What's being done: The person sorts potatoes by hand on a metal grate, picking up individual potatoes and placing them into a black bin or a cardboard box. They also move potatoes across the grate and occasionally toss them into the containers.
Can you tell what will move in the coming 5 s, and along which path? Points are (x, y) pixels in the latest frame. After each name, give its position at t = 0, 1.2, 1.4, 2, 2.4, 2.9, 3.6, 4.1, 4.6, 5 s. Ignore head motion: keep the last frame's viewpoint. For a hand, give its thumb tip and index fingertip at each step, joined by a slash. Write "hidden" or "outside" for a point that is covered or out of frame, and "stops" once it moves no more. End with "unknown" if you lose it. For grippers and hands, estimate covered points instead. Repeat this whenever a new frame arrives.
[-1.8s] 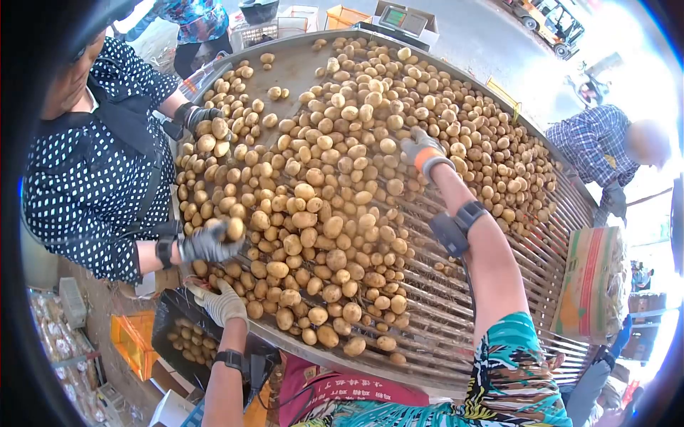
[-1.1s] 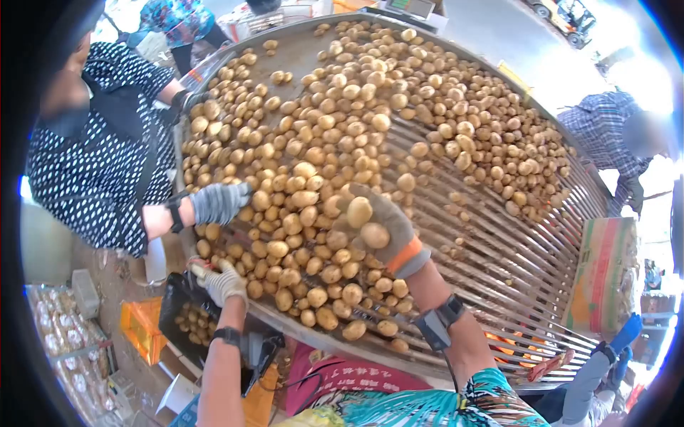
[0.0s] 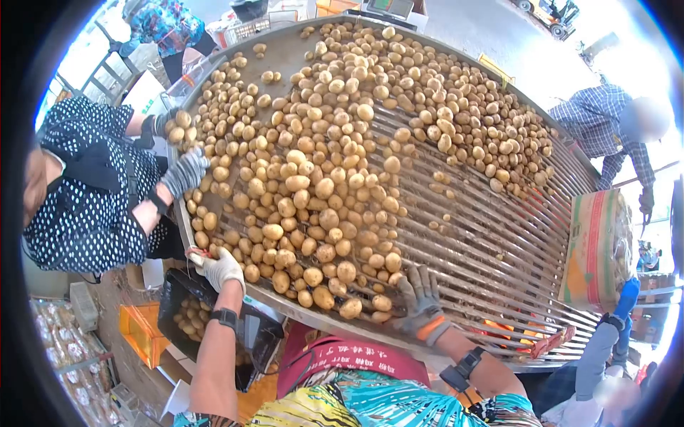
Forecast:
pile of potatoes: (310, 192) (270, 153) (274, 162) (271, 187) (283, 187) (276, 152) (283, 147) (280, 145) (275, 164) (278, 169)
right hand: (391, 325)/(401, 278) (240, 154)/(245, 127) (236, 209)/(236, 183) (382, 304)/(391, 261) (324, 261)/(329, 214) (324, 154)/(333, 123) (506, 156)/(516, 154) (380, 95)/(398, 85) (341, 228)/(342, 196) (449, 158)/(464, 151)

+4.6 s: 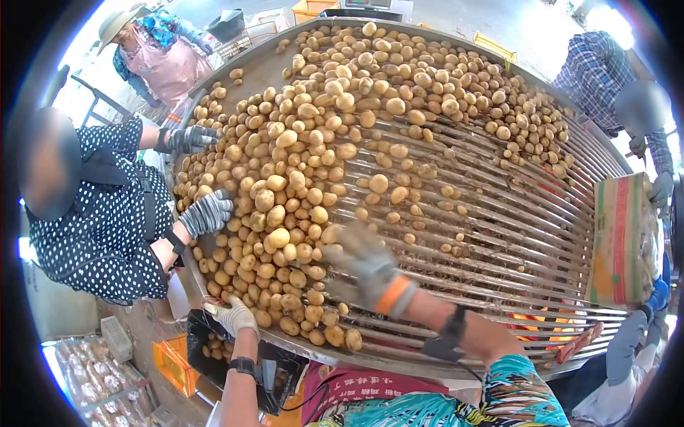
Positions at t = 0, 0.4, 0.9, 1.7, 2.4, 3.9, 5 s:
pile of potatoes: (273, 197) (275, 204) (274, 211) (288, 222) (271, 222) (275, 219) (287, 184)
left hand: (226, 296)/(210, 297) (229, 296)/(203, 297) (230, 295)/(206, 296) (231, 294)/(200, 303) (228, 297)/(197, 305) (231, 295)/(198, 303) (289, 311)/(269, 284)
right hand: (341, 273)/(336, 241) (457, 166)/(473, 154) (291, 283)/(283, 258) (325, 220)/(334, 195) (297, 328)/(281, 305) (327, 362)/(305, 348) (471, 352)/(479, 343)

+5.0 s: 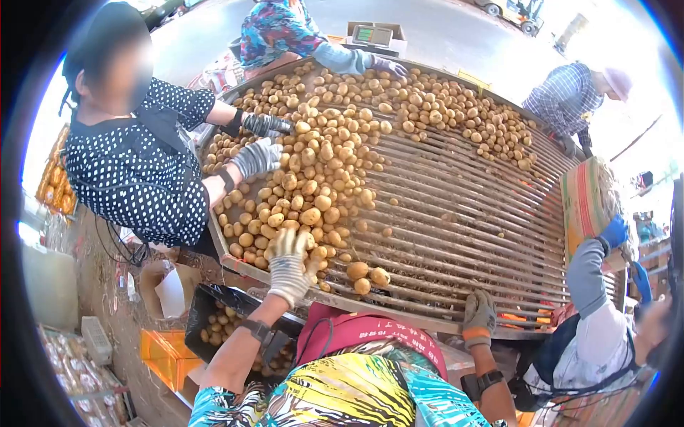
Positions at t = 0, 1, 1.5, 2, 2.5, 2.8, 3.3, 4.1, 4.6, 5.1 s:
pile of potatoes: (310, 171) (308, 181) (308, 181) (308, 181) (308, 181) (308, 181) (308, 181) (299, 162) (319, 145) (325, 124)
handful of yellow potatoes: (369, 273) (355, 268) (348, 265) (345, 258) (248, 284) (251, 240) hidden hidden hidden hidden
left hand: (313, 259)/(300, 232) (394, 280)/(392, 253) (358, 281)/(362, 258) (360, 267)/(355, 238) (244, 269)/(256, 255) (256, 242)/(262, 234) (309, 281)/(297, 256) (339, 230)/(335, 204) (322, 199)/(314, 178) (301, 212)/(303, 204)

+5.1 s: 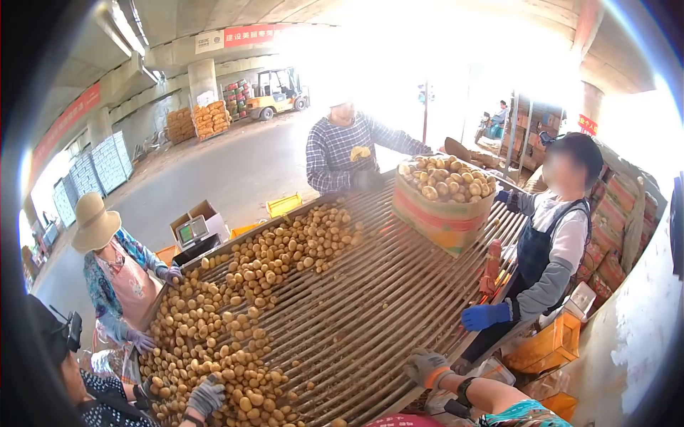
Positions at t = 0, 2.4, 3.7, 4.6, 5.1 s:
pile of potatoes: (208, 347) (208, 347) (208, 347) (272, 330) (249, 358)
left hand: (250, 415)/(247, 410) outside outside outside outside
right hand: (406, 370)/(409, 359) (407, 341)/(407, 331) (346, 363)/(333, 345) (307, 343)/(297, 326) (308, 342)/(296, 328)

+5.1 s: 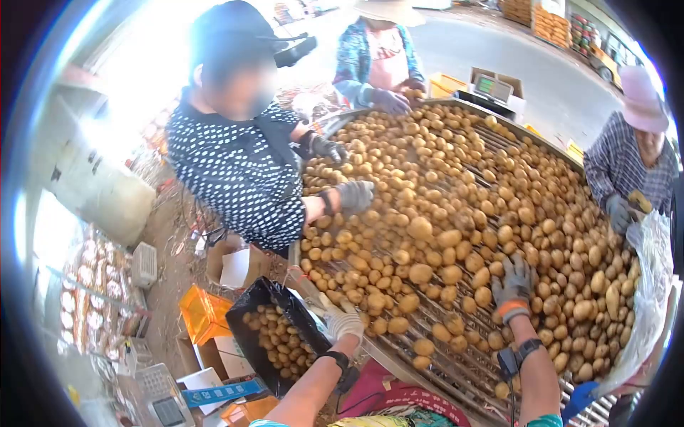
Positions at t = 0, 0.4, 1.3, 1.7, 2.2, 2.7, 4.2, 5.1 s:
pile of potatoes: (444, 224) (439, 214) (464, 224) (459, 244) (451, 243) (444, 245) (465, 251) (438, 235)
left hand: (342, 299)/(319, 294) (344, 296)/(333, 306) (339, 296)/(323, 300) (343, 298)/(321, 295) stops
right hand: (496, 279)/(505, 259) (497, 280)/(507, 260) (494, 282)/(505, 261) (495, 270)/(504, 256) (408, 278)/(405, 256) (413, 307)/(403, 296) (472, 371)/(474, 351) (415, 243)/(412, 220)

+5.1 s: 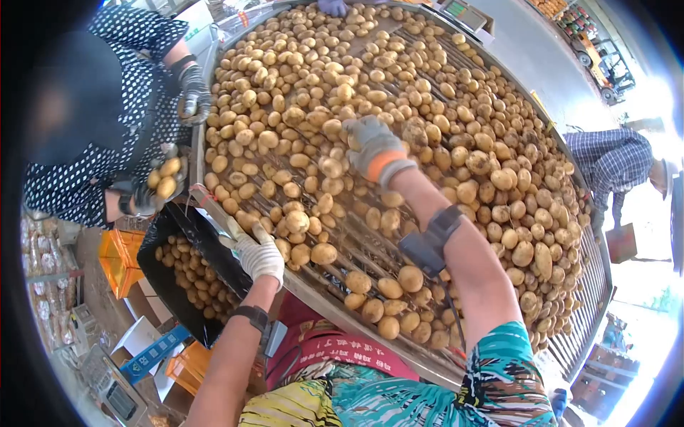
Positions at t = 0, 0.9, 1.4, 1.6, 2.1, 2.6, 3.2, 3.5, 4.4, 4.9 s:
pile of potatoes: (374, 144) (384, 163) stops
handful of large potatoes: hidden hidden (412, 277) (409, 278) (436, 345) (445, 372) (443, 345) (432, 349) (406, 361) (211, 351)
left hand: (256, 223)/(227, 217) (255, 223)/(228, 216) (259, 225)/(230, 220) (259, 227)/(225, 220) (256, 222)/(230, 217) (256, 218)/(229, 215) (258, 224)/(227, 218) (259, 230)/(230, 222) (231, 312)/(237, 286) (191, 323)/(220, 327)
right hand: (351, 152)/(350, 124) (417, 290)/(415, 265) (412, 304)/(407, 274) (406, 295)/(408, 268) (472, 326)/(438, 311) (480, 364)/(452, 341) (465, 357)/(460, 322) (450, 352)/(441, 313) (432, 348)/(403, 318) (203, 372)/(207, 328)

